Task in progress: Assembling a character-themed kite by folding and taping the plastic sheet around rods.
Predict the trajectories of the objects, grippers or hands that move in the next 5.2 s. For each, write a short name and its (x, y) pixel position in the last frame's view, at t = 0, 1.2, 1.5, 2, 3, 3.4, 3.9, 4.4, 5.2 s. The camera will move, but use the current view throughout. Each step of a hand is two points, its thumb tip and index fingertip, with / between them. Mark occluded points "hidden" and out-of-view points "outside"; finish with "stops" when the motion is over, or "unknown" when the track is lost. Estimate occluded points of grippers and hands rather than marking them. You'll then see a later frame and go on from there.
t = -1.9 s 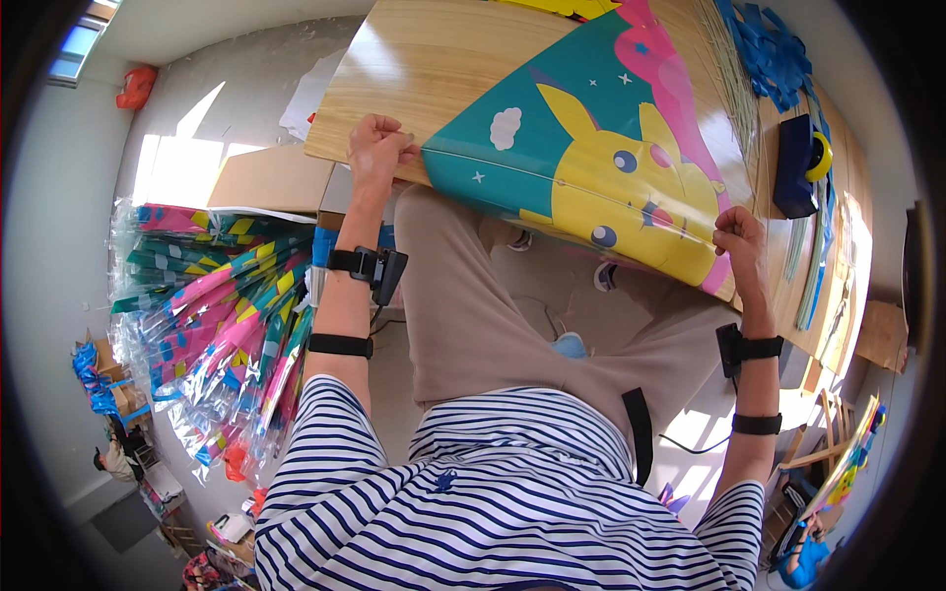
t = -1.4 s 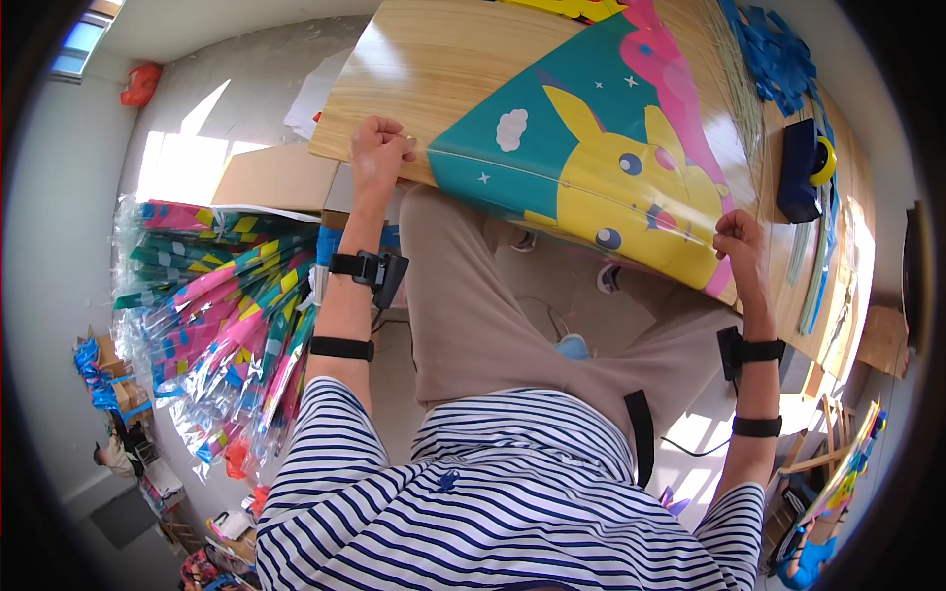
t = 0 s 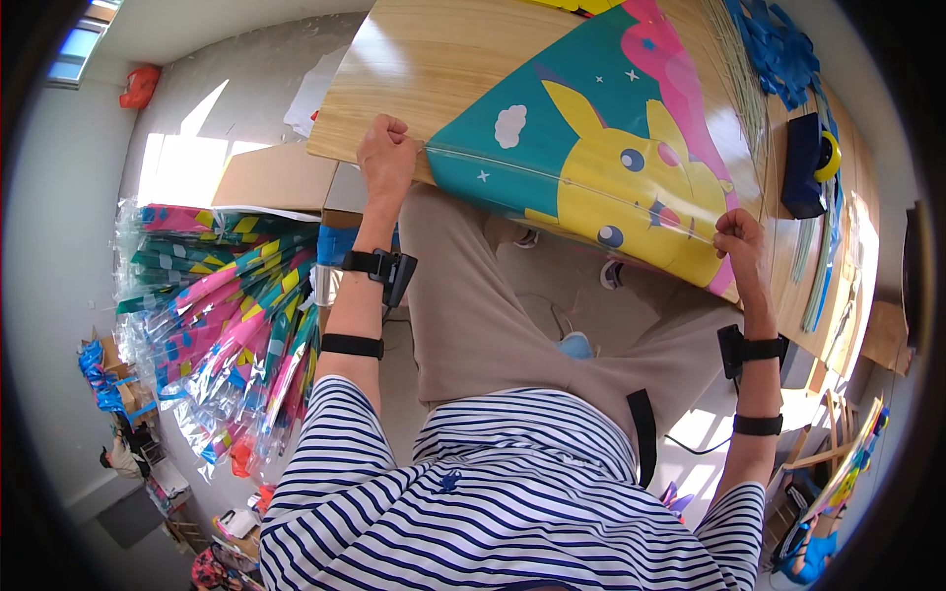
left hand: (417, 142)/(402, 133) (405, 145)/(387, 136) (406, 144)/(387, 136) (406, 144)/(386, 137) (407, 145)/(392, 140) (413, 157)/(400, 137) (478, 220)/(480, 160) (458, 214)/(446, 148) (469, 229)/(483, 163)
right hand: (719, 238)/(720, 230) (713, 233)/(709, 229) (712, 231)/(709, 228) (709, 230)/(707, 228) (706, 232)/(714, 233) (705, 225)/(715, 221) (480, 229)/(491, 163) (486, 233)/(499, 167) (525, 241)/(559, 176)

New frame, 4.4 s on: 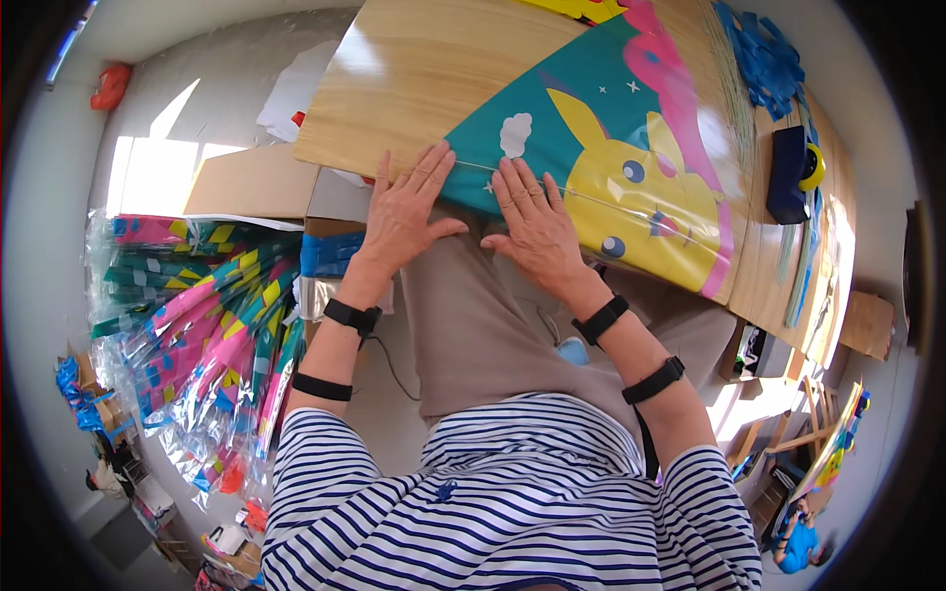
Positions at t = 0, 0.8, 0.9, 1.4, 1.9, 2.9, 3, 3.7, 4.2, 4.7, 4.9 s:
left hand: (457, 224)/(447, 155) (468, 239)/(485, 172) (466, 238)/(484, 172) (461, 236)/(481, 172) (551, 257)/(581, 188) (577, 206)/(582, 192) (590, 196)/(592, 194) (592, 196)/(590, 195) (592, 222)/(592, 184) (493, 212)/(474, 146) (439, 184)/(404, 146)
right hand: (487, 243)/(501, 176) (526, 251)/(562, 186) (541, 252)/(579, 191) (632, 266)/(673, 225) (615, 253)/(651, 210) (635, 219)/(636, 212) (618, 204)/(616, 200) (680, 235)/(679, 234) (643, 246)/(663, 208) (594, 255)/(623, 198) unknown

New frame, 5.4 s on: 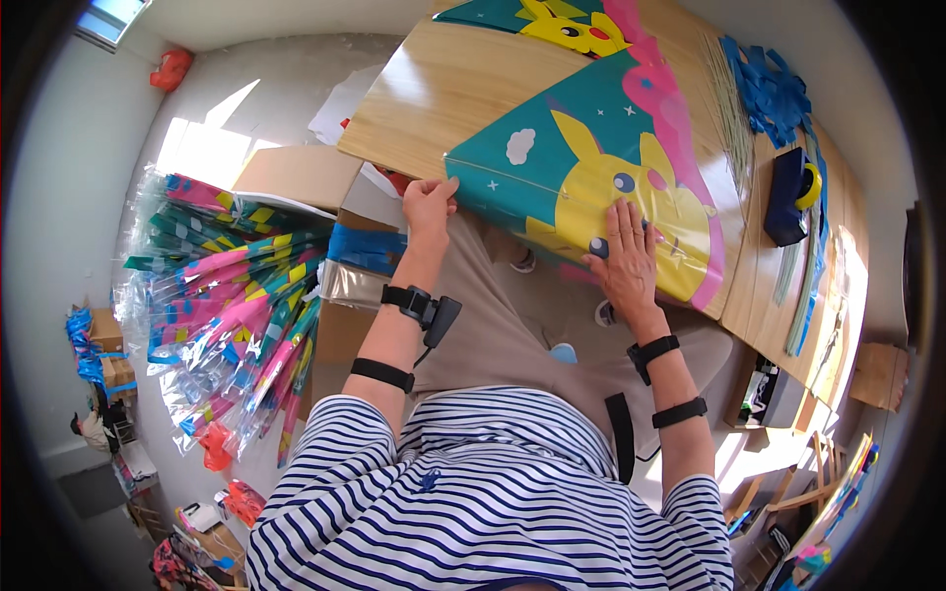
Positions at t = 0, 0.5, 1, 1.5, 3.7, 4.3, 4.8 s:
Pikachu plastic kite sheet: (599, 189) (597, 191) (604, 196) (590, 221) (579, 203) (566, 205) (606, 196)
left hand: (455, 177)/(442, 181) (461, 164)/(452, 168) (454, 160)/(448, 158) (466, 164)/(459, 160) (457, 148)/(459, 153) (451, 152)/(451, 157) (440, 153)/(443, 155)
right hand: (590, 258)/(615, 208) (588, 254)/(615, 207) (604, 221)/(619, 179) (467, 131)/(468, 128) (461, 139)/(473, 141) (453, 143)/(462, 147) (477, 137)/(475, 127)

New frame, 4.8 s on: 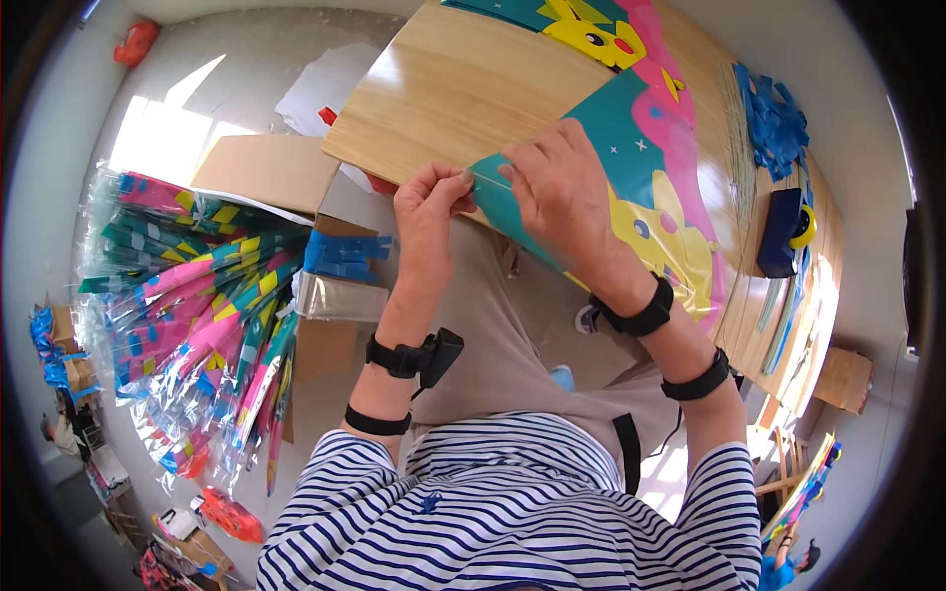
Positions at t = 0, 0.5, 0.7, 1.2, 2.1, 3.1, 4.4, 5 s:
Pikachu plastic kite sheet: (633, 236) (648, 264) (689, 284) (723, 317) (647, 303) (618, 273) stops
left hand: (463, 175)/(466, 178) (481, 168)/(486, 168) (483, 175)/(472, 143) (600, 139)/(612, 109) (540, 133)/(540, 120) (565, 290)/(597, 217) unknown
right hand: (516, 167)/(515, 153) (527, 258)/(530, 247) (561, 266)/(592, 271) (818, 341)/(836, 339) (758, 255)/(752, 235) (732, 314)/(733, 284) (790, 254)/(786, 257) (779, 260)/(775, 260)

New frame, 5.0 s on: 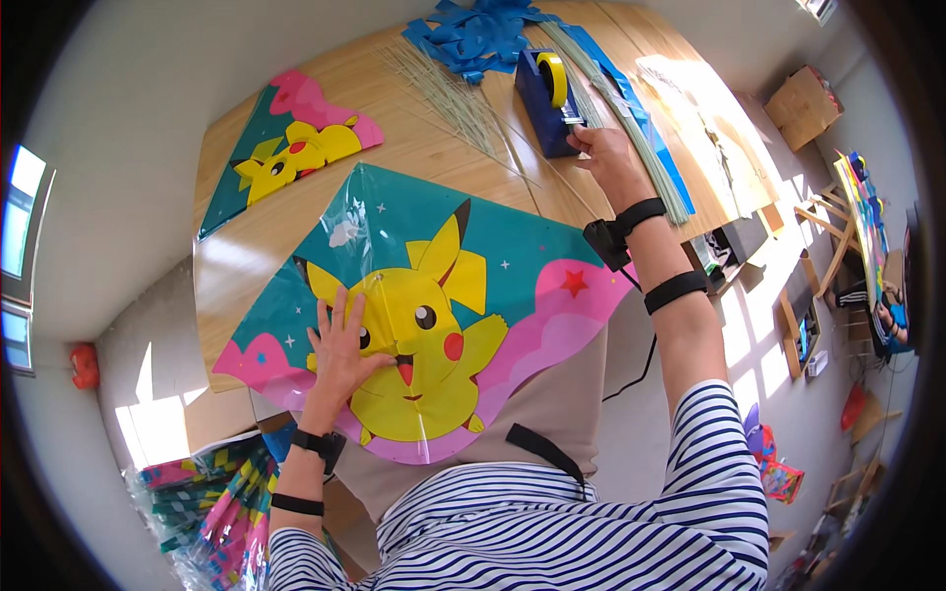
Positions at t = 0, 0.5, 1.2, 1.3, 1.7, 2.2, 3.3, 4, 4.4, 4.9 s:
Pikachu plastic kite sheet: (395, 321) (395, 321) (395, 321) (395, 321) (395, 321) (399, 324) (373, 329) stops
short clear tape piece: (573, 123) (575, 129) (574, 133) (576, 136) (592, 156) (513, 219) (379, 142) (378, 149) stops
right hand: (575, 124)/(575, 128) (578, 131)/(576, 139) (578, 135)/(580, 136) (577, 137)/(579, 139) (590, 157)/(594, 159) (516, 217)/(518, 221) (393, 126)/(400, 132) (385, 125)/(377, 134) stops

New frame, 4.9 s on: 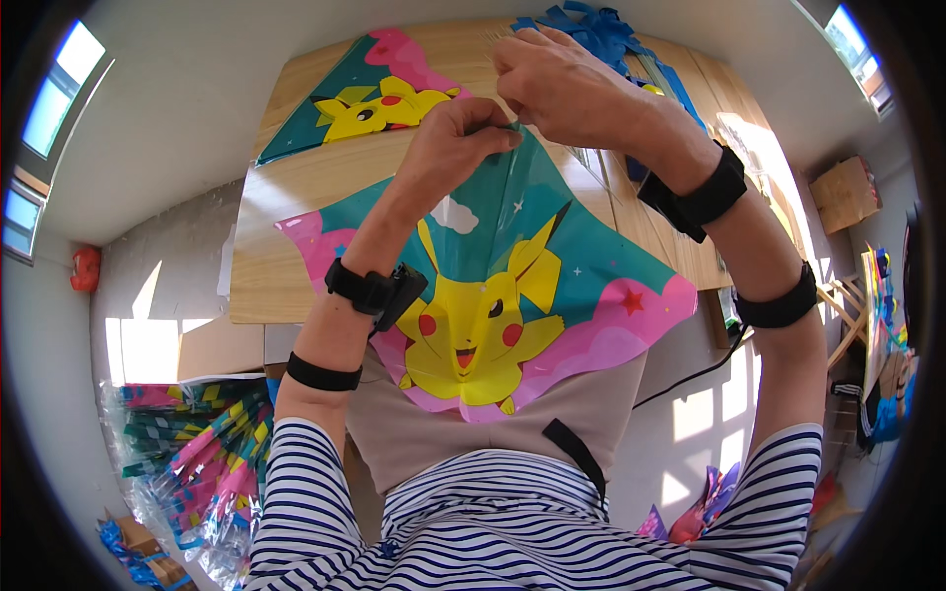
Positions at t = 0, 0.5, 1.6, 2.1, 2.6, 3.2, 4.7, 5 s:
Pikachu plastic kite sheet: (473, 290) (465, 298) (474, 296) (474, 297) (472, 296) (469, 298) (498, 292) (489, 249)
short clear tape piece: (519, 126) (508, 141) (504, 148) (505, 148) (501, 144) (499, 142) hidden hidden
left hand: (513, 139)/(514, 131) (509, 155)/(504, 154) (496, 156)/(480, 143) (499, 162)/(484, 147) (497, 139)/(494, 142) (490, 152)/(488, 140) (512, 242)/(500, 214) (527, 374)/(556, 340)
right hand: (528, 107)/(519, 107) (524, 73)/(520, 41) (519, 142)/(511, 123) (518, 141)/(520, 135) (510, 142)/(517, 142) (507, 148)/(510, 153) (555, 76)/(539, 66) (605, 36)/(589, 34)

